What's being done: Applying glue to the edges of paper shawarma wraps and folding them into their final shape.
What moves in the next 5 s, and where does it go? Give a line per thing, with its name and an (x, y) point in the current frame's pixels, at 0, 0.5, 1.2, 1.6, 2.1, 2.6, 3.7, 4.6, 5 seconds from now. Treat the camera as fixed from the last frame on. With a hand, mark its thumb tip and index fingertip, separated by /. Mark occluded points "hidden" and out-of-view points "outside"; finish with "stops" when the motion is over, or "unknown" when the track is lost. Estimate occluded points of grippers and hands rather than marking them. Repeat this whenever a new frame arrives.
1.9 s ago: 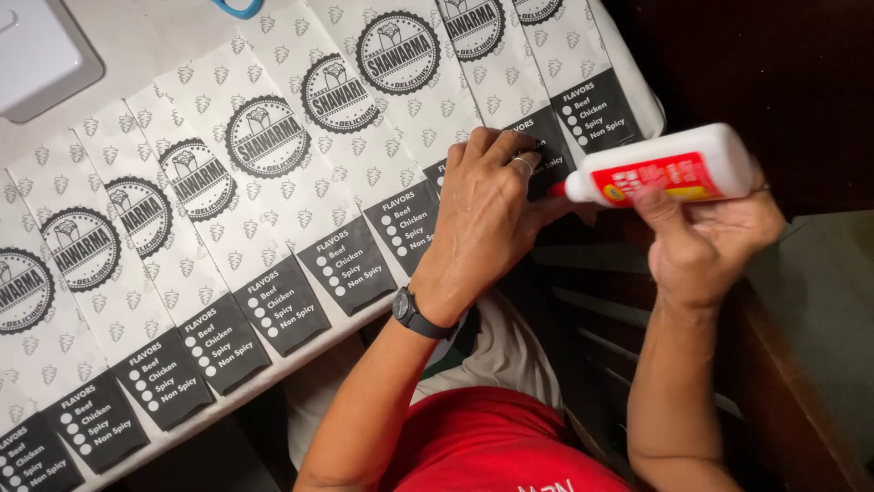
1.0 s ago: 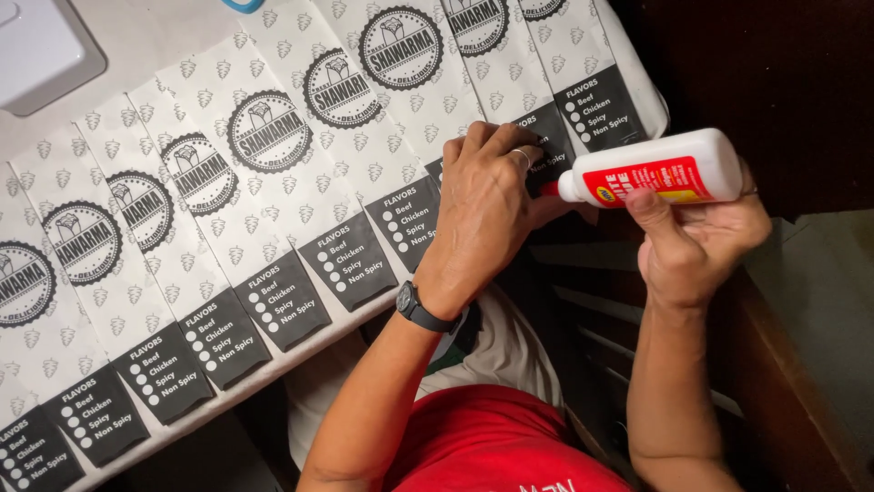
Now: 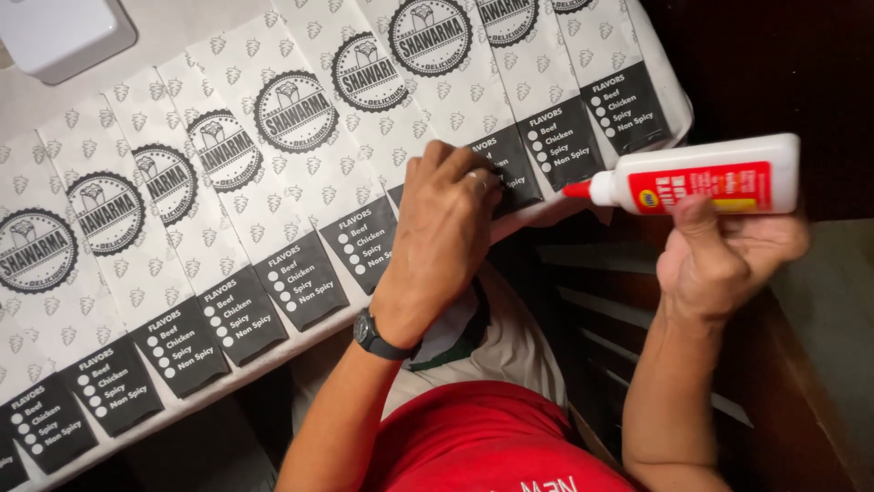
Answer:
white glue bottle with red label and nozzle: (694, 179) (589, 201) (594, 198) (691, 186) (549, 223) (594, 222) (496, 241) (481, 248) (547, 230)
left hand: (493, 186)/(492, 197) (511, 233)/(495, 193) (473, 205)/(493, 194) (449, 218)/(474, 183) (446, 267)/(438, 228) (446, 245)/(441, 228) (390, 295)/(375, 258) (348, 280)/(372, 252) (311, 280)/(315, 264)
right hand: (695, 200)/(750, 216) (579, 212)/(620, 182) (582, 207)/(617, 192) (694, 204)/(750, 229) (537, 242)/(581, 224) (579, 240)/(635, 191) (483, 265)/(524, 237) (473, 268)/(512, 244) (552, 240)/(612, 221)

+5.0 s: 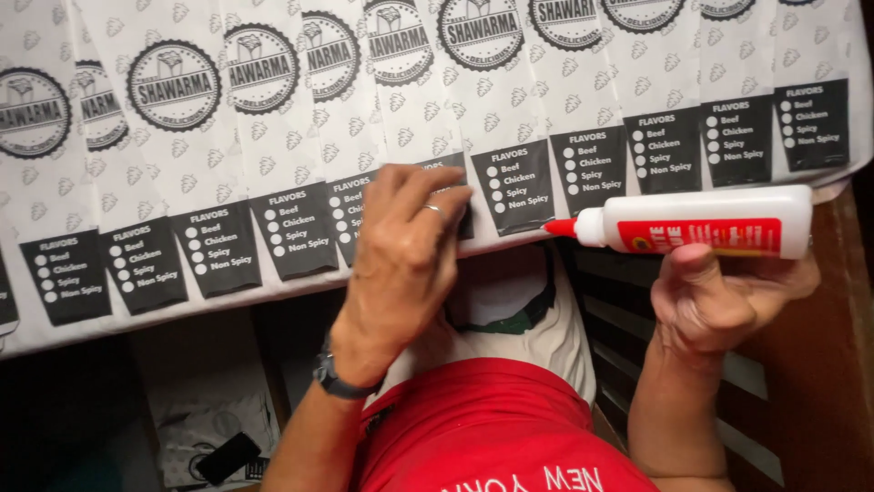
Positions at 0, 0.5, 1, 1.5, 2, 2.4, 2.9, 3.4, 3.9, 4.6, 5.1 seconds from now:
white glue bottle with red label and nozzle: (691, 224) (514, 226) (581, 221) (593, 216) (516, 229) (438, 238) (487, 231) (564, 208) (422, 223) (437, 224) (457, 221)
left hand: (451, 203)/(464, 187) (427, 258)/(433, 220) (436, 233)/(432, 226) (402, 239)/(433, 218) (360, 256)/(352, 241) (347, 275)/(351, 235) (363, 248)/(365, 241) (310, 252)/(334, 229) (308, 277)/(290, 238) (296, 260)/(290, 248) (258, 262)/(286, 240)
right hand: (699, 236)/(770, 233) (498, 252)/(537, 218) (572, 242)/(629, 203) (586, 235)/(662, 190) (507, 257)/(554, 209) (420, 266)/(445, 222) (468, 253)/(505, 232) (563, 217)/(616, 187) (411, 249)/(450, 226) (422, 252)/(464, 205) (442, 245)/(504, 190)

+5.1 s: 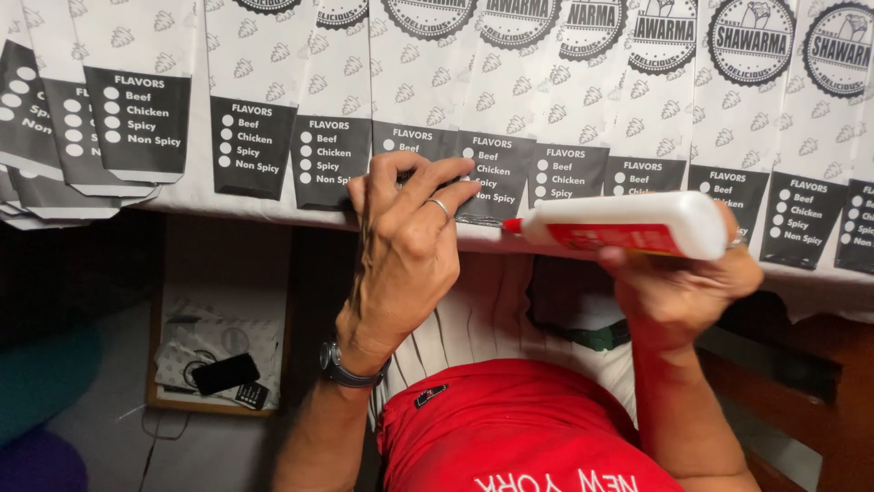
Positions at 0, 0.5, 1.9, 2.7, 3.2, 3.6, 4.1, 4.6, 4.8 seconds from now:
white glue bottle with red label and nozzle: (621, 225) (571, 198) (559, 200) (380, 172) (463, 169) (392, 174) (425, 158) (337, 133) (321, 135)
left hand: (434, 201)/(476, 188) (403, 200)/(402, 183) (355, 195)/(397, 184) (305, 233)/(315, 182) (319, 206)/(312, 184) (275, 216)/(310, 185) (230, 183)/(228, 178) (223, 185)/(223, 173) (225, 199)/(221, 168)
right hand: (599, 244)/(685, 211) (553, 227)/(610, 195) (530, 226)/(586, 230) (357, 205)/(381, 155) (423, 207)/(467, 196) (360, 212)/(394, 163) (379, 206)/(447, 183) (286, 184)/(338, 155) (269, 184)/(316, 153)

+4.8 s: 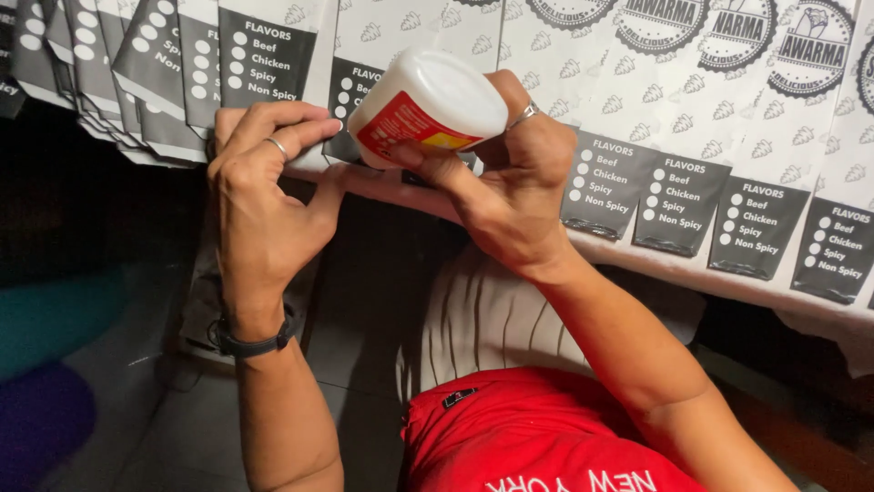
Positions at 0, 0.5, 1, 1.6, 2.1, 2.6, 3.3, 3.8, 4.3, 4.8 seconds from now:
white glue bottle with red label and nozzle: (425, 109) (439, 110) (387, 95) (663, 90) outside outside stops
left hand: (336, 157)/(341, 125) (349, 149)/(339, 125) (303, 149)/(325, 154) (314, 112)/(342, 83) (873, 127)/outside outside outside outside outside outside
right hand: (399, 146)/(454, 122) (407, 146)/(462, 129) (362, 138)/(416, 113) (755, 83)/(744, 40) unknown

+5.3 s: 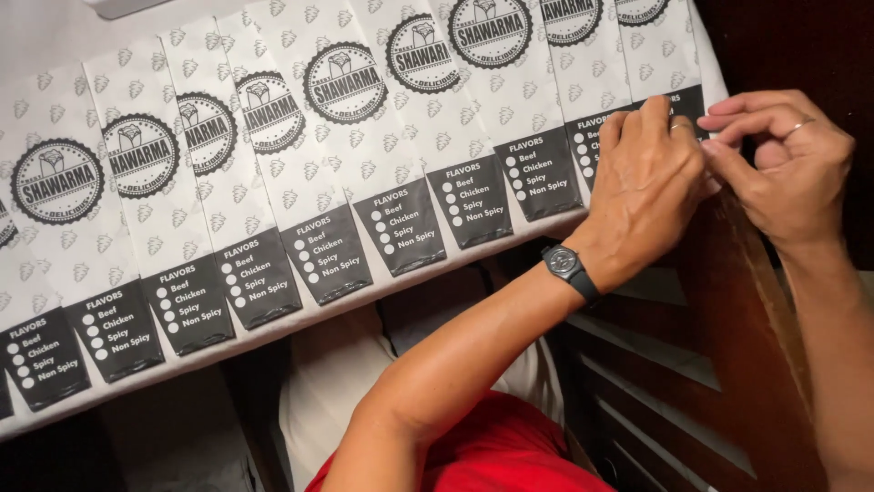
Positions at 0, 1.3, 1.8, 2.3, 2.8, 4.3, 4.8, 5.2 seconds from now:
left hand: (712, 161)/(677, 152) (715, 189)/(703, 153) (682, 192)/(678, 147) (704, 225)/(688, 199) (696, 228)/(682, 212) (583, 194)/(595, 199) (604, 183)/(598, 178) (585, 199)/(596, 179)
right hand: (701, 134)/(718, 142) (691, 128)/(709, 128) (658, 165)/(660, 141) (658, 177)/(654, 160) (650, 183)/(643, 180) (649, 183)/(646, 179) (643, 169)/(664, 165) (630, 157)/(650, 149)

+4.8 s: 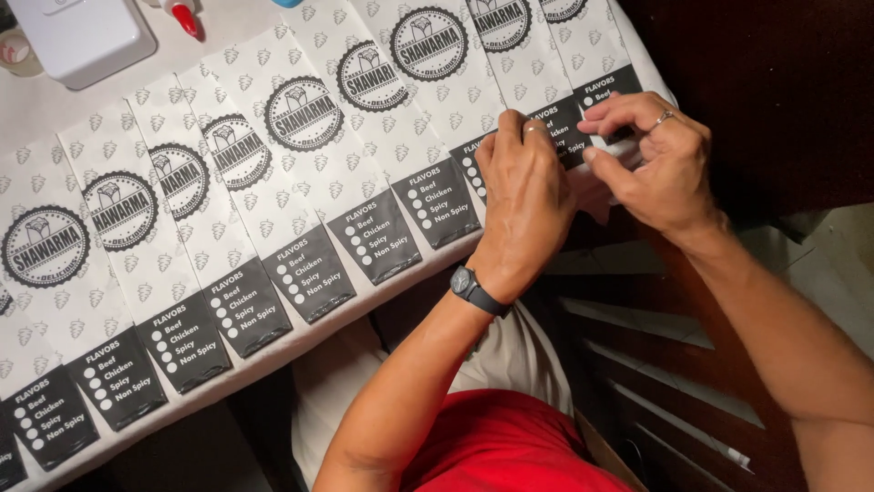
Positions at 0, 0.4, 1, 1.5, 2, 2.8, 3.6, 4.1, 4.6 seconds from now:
left hand: (555, 165)/(548, 161) (541, 183)/(547, 163) (535, 193)/(565, 157) (503, 206)/(496, 199) (496, 201)/(487, 204) (500, 184)/(489, 187) (423, 260)/(434, 242) (433, 237)/(427, 231) (456, 219)/(426, 219)
right hand: (587, 145)/(603, 138) (573, 137)/(587, 125) (619, 129)/(584, 118) (527, 192)/(526, 185) (518, 176)/(534, 181) (519, 168)/(519, 174) (479, 233)/(474, 224) (469, 211)/(486, 217) (464, 200)/(459, 200)

